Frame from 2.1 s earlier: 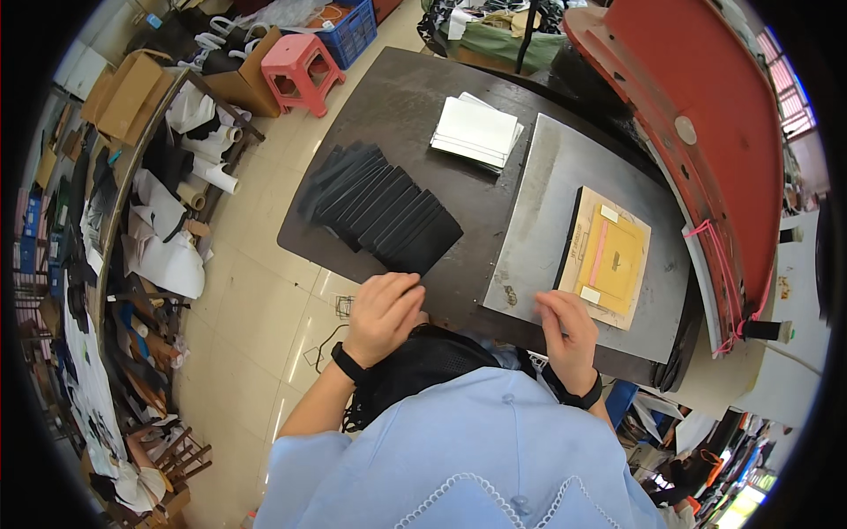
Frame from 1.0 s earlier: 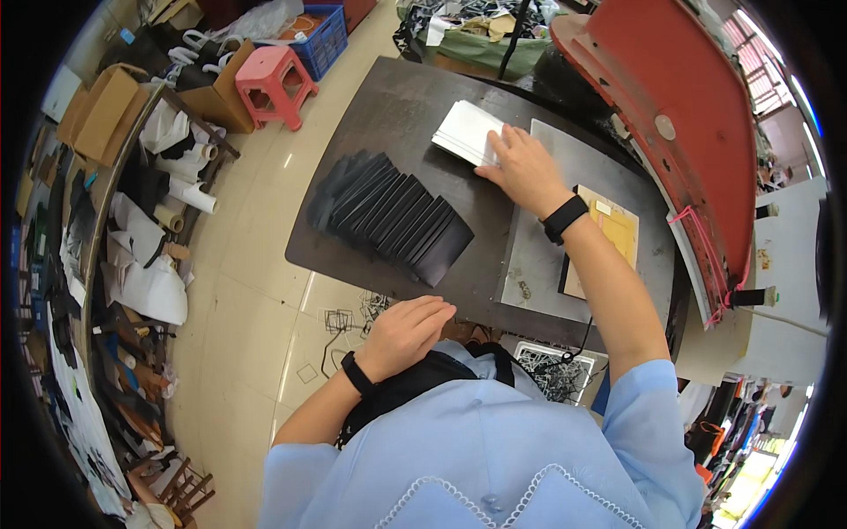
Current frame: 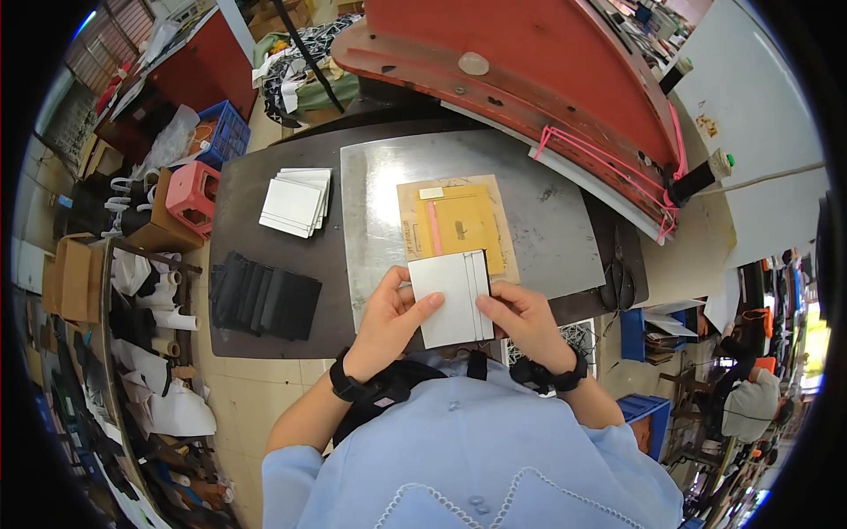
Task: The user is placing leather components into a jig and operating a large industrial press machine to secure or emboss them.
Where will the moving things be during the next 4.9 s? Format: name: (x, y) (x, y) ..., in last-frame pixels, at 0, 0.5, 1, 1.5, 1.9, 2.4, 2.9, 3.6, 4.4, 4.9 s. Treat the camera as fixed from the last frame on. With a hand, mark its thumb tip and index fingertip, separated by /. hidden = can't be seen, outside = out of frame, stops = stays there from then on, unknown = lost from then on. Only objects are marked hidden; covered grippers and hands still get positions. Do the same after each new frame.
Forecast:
black leather card holder with white backing: (451, 299) (463, 230) (460, 233) (460, 230) (458, 230) (458, 231) (459, 230) (456, 231) (464, 220) (472, 235)
left hand: (436, 295)/(426, 275) (432, 253)/(432, 229) (433, 253)/(435, 228) (439, 257)/(437, 221) (435, 259)/(438, 224) (436, 261)/(439, 225) (441, 257)/(445, 232) (446, 266)/(454, 227) (450, 259)/(456, 226) (445, 255)/(446, 219)
right hand: (480, 302)/(471, 297) (482, 233)/(485, 222) (481, 235)/(484, 223) (486, 233)/(488, 217) (483, 237)/(487, 218) (482, 239)/(485, 216) (482, 236)/(480, 223) (471, 245)/(470, 216) (475, 266)/(466, 241) (694, 157)/(701, 153)

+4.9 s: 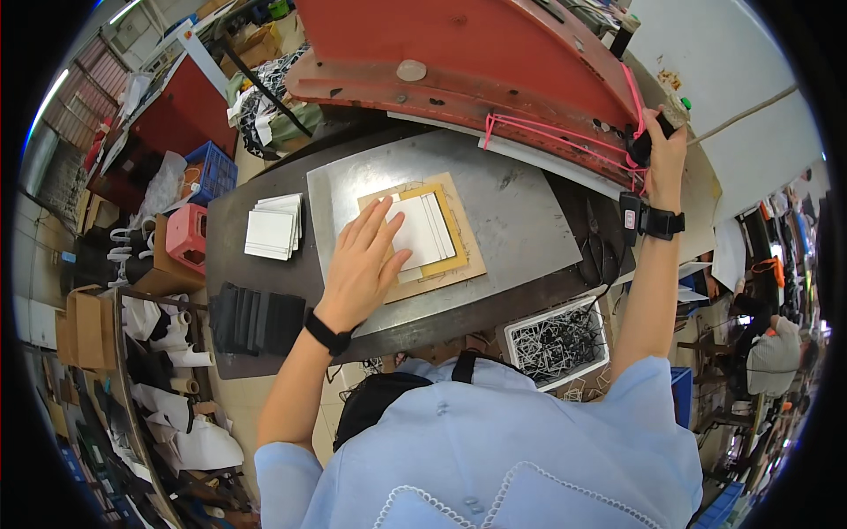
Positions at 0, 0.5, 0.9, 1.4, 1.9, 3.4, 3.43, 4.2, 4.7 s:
black leather card holder with white backing: (420, 231) (410, 236) hidden hidden hidden (420, 228) (420, 228) (421, 228) (432, 286)
red press swing head with two handles: (479, 69) (482, 83) (461, 132) (432, 165) (429, 181) (466, 65) stops
thin leather edge offcut: hidden hidden hidden hidden hidden (433, 245) (434, 244) (588, 285) hidden
left hand: (406, 255)/(401, 222) (477, 343)/(489, 315) (533, 365)/(513, 239) (269, 354)/(319, 313) (277, 362)/(322, 321) (405, 256)/(408, 241) (404, 253)/(408, 239) (413, 258)/(409, 243) (396, 243)/(405, 255)
right hand: (649, 109)/(659, 104) (632, 192)/(654, 156) (709, 144)/(705, 126) (674, 149)/(644, 121) (666, 174)/(635, 170) (514, 226)/(512, 203) (480, 239)/(476, 215) (598, 281)/(591, 273) (485, 274)/(470, 268)

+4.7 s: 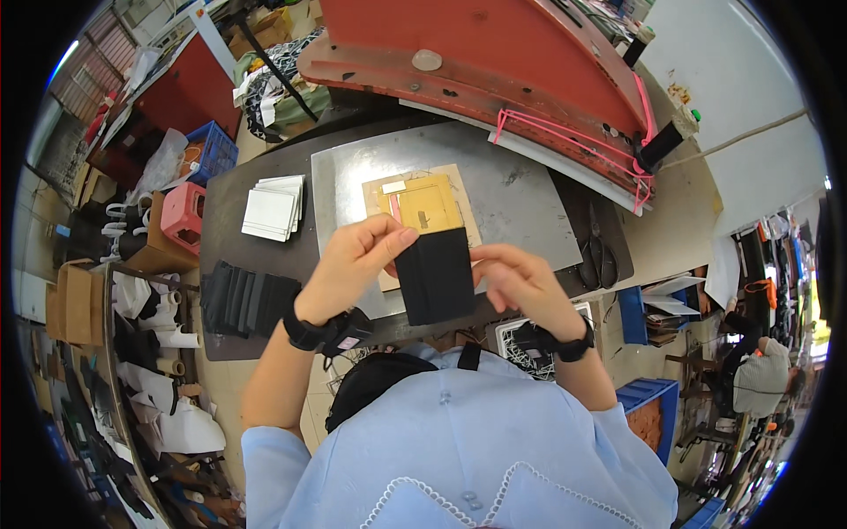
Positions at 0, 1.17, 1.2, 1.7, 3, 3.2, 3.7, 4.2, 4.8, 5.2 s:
black leather card holder with white backing: (435, 276) (275, 305) stops
black leather card holder with white backing: (269, 214) (275, 213) (275, 212) (251, 186) (426, 219) stops
left hand: (402, 230)/(410, 243) (267, 234)/(263, 203) (268, 234)/(265, 206) (253, 215)/(250, 202) (404, 252)/(403, 226) (404, 254)/(404, 229) (403, 252)/(400, 227) (407, 257)/(401, 229) (407, 251)/(402, 229) (409, 251)/(418, 218)
right hand: (489, 268)/(474, 261) (438, 276)/(430, 270) (441, 276)/(434, 270) (452, 274)/(443, 265) (451, 225)/(454, 212) (449, 227)/(454, 212) (450, 225)/(454, 210) stops

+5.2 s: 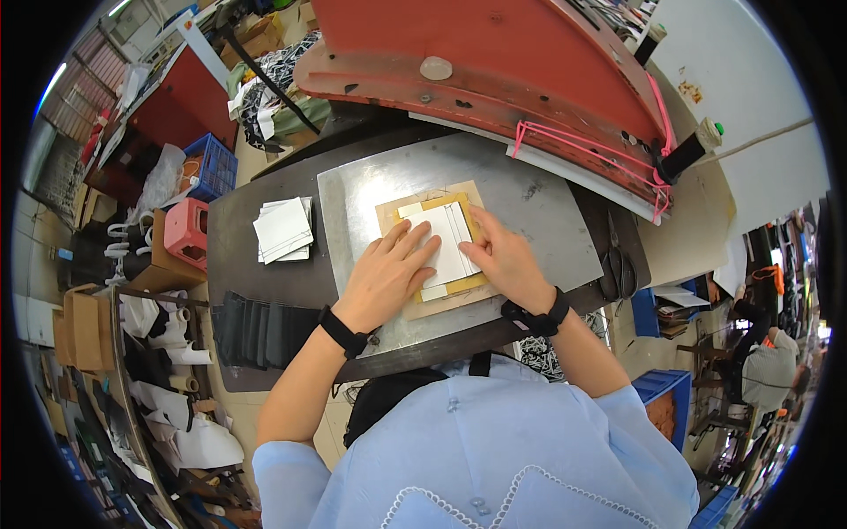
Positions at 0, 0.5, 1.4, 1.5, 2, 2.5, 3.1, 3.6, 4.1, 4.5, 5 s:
red press swing head with two handles: (503, 74) (503, 74) (503, 74) (503, 74) (501, 63) (497, 90) (470, 168) (447, 194) (443, 199) (484, 152) (510, 113)
left hand: (429, 274)/(436, 240) (427, 276)/(431, 242) (424, 263)/(433, 229) (422, 263)/(428, 228) (394, 344)/(400, 324) (501, 378)/(513, 347) (343, 438)/(385, 350) (272, 395)/(263, 319) (242, 435)/(280, 341) (523, 460)/(477, 309) (441, 301)/(439, 271)
right hand: (466, 246)/(469, 223) (456, 253)/(451, 235) (464, 289)/(456, 264) (497, 263)/(497, 234) (672, 132)/(682, 125) (659, 243)/(673, 207) (733, 170)/(709, 132) (696, 208)/(668, 183) (717, 204)/(670, 176) (733, 155)/(712, 136) (716, 244)/(661, 204)

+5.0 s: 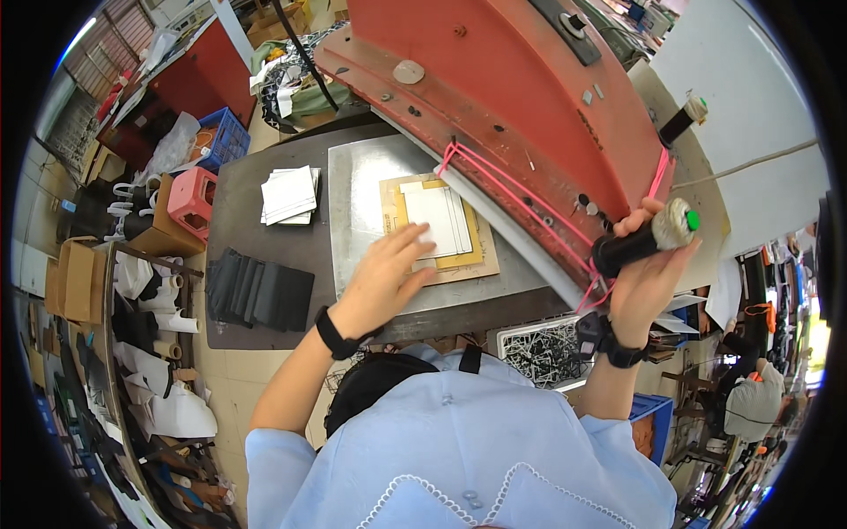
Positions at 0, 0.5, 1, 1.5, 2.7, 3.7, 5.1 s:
black leather card holder with white backing: (438, 221) (441, 222) (437, 214) (442, 231) (403, 275) (277, 299) (284, 287)
black leather card holder with white backing: (288, 194) (288, 194) (288, 194) (288, 194) (288, 194) (288, 194) (381, 249)
red press swing head with two handles: (516, 112) (515, 75) stops
thin leather edge offcut: hidden hidden (417, 255) (417, 255) (417, 255) (445, 218) hidden
left hand: (431, 277)/(432, 247) (418, 250)/(428, 229) (392, 229)/(389, 221) (437, 239)/(446, 219) (376, 288)/(376, 261) (281, 303)/(263, 279) (354, 245)/(356, 243)
right hand: (701, 242)/(649, 202) (520, 233)/(519, 206) (453, 250)/(448, 234) (470, 270)/(461, 254) (444, 275)/(428, 265) (445, 251)/(448, 242) (477, 284)/(464, 277)

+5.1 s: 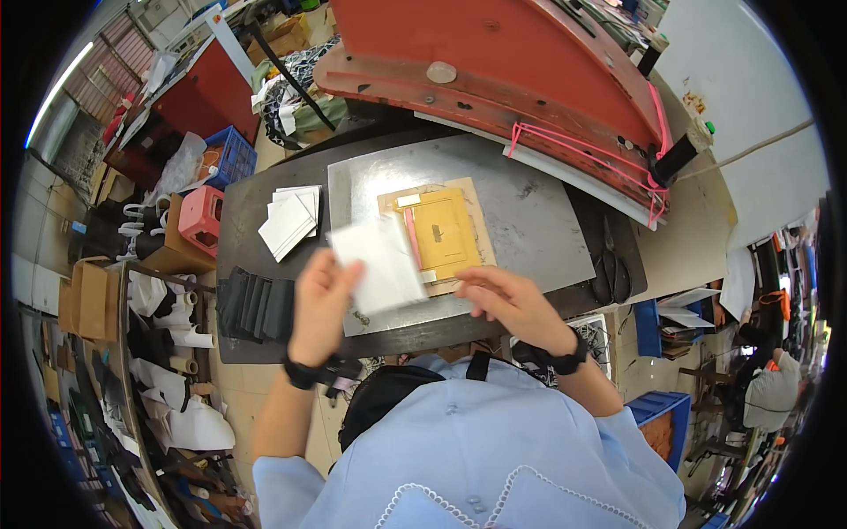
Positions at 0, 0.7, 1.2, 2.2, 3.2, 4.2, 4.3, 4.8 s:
black leather card holder with white backing: (377, 264) (437, 234) stops
left hand: (352, 262)/(354, 259) (406, 264)/(403, 243) (416, 264)/(413, 237) (414, 261)/(411, 234) (418, 268)/(416, 233) (416, 263)/(417, 230) (414, 260)/(418, 229) (422, 265)/(425, 227)
right hand: (475, 294)/(463, 287) (461, 240)/(466, 220) stops

